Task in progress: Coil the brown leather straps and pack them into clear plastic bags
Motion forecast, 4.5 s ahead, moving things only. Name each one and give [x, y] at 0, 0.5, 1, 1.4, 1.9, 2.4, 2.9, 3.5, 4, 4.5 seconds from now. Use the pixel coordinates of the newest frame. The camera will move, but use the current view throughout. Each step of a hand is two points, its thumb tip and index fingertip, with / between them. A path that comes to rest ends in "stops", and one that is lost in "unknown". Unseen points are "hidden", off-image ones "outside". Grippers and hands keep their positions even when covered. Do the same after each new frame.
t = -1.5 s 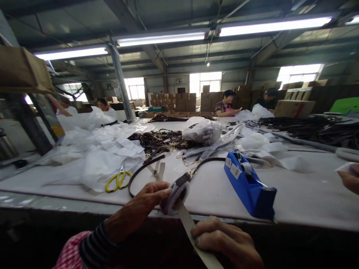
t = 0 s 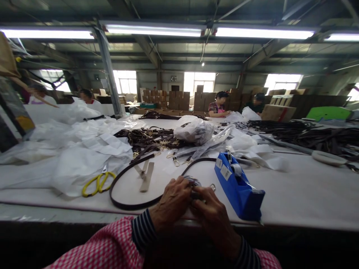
coiled brown strap in plastic sleeve: [192, 188] [190, 188] [186, 189] [188, 192] [187, 184] [188, 189] [188, 191] [180, 183] [189, 175] [197, 188]
left hand: [190, 196]/[195, 198] [185, 197]/[191, 193] [188, 201]/[189, 184] [189, 201]/[192, 198] [188, 197]/[188, 198] [187, 190]/[189, 191] [189, 196]/[188, 194] [186, 188]/[180, 185] [193, 181]/[187, 177] [201, 195]/[196, 191]
right hand: [197, 202]/[191, 205] [195, 194]/[192, 199] [191, 195]/[190, 199] [191, 194]/[188, 200] [191, 197]/[189, 201] [197, 192]/[188, 183] [226, 200]/[219, 184] [253, 182]/[257, 192] [261, 208]/[266, 221] [213, 206]/[215, 221]

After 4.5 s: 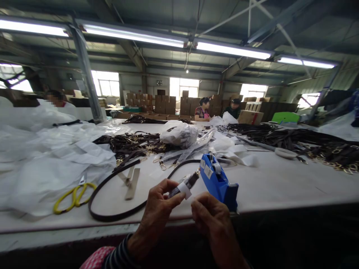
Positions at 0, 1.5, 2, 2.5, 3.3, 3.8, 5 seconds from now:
coiled brown strap in plastic sleeve: [182, 188] [181, 196] [162, 209] [197, 108] hidden hidden hidden
short brown and beige strap piece: [133, 183] [133, 183] [133, 183] [133, 183] [140, 160] [158, 197] hidden
left hand: [185, 193]/[181, 191] [179, 196]/[181, 204] [159, 194]/[162, 200] [113, 183]/[114, 186] [126, 160]/[132, 162] [144, 202]/[149, 204] unknown
right hand: [195, 201]/[198, 214] [186, 197]/[189, 190] [168, 200]/[161, 194] [195, 100]/[197, 100] [145, 162]/[144, 164] [155, 177]/[157, 174] [157, 131]/[159, 130]

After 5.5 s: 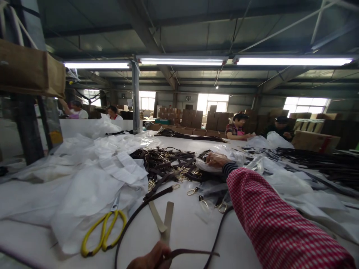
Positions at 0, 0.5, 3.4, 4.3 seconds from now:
short brown and beige strap piece: hidden [188, 260] [192, 240] [192, 240]
filled translucent plastic bag: [219, 160] [217, 162] [236, 189] [236, 189]
right hand: [206, 162]/[207, 160] [208, 158]/[211, 154] outside outside

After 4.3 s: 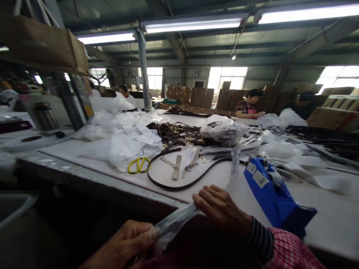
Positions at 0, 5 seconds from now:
long brown strap in plastic sleeve: [177, 220] [239, 223]

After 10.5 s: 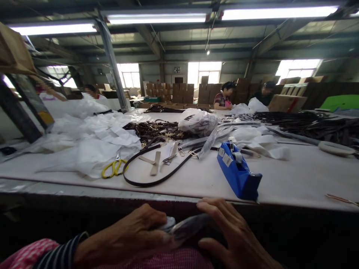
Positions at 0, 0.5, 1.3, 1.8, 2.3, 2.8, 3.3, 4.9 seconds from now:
short brown and beige strap piece: [173, 152] [173, 152] [173, 152] [173, 152] [173, 152] [173, 152] [173, 152] [204, 198]
long brown strap in plastic sleeve: [171, 226] [175, 201] [195, 176] [197, 177] [200, 178] [196, 179] [186, 188] [177, 171]
left hand: [170, 238]/[155, 246] [172, 175]/[181, 199] [192, 193]/[194, 181] [195, 192]/[196, 187] unknown
right hand: [202, 242]/[198, 210] [185, 202]/[175, 199] [193, 191]/[188, 203] [202, 190]/[200, 192] [200, 191]/[198, 182] [202, 191]/[198, 187] [185, 157]/[184, 162] [193, 186]/[199, 191]

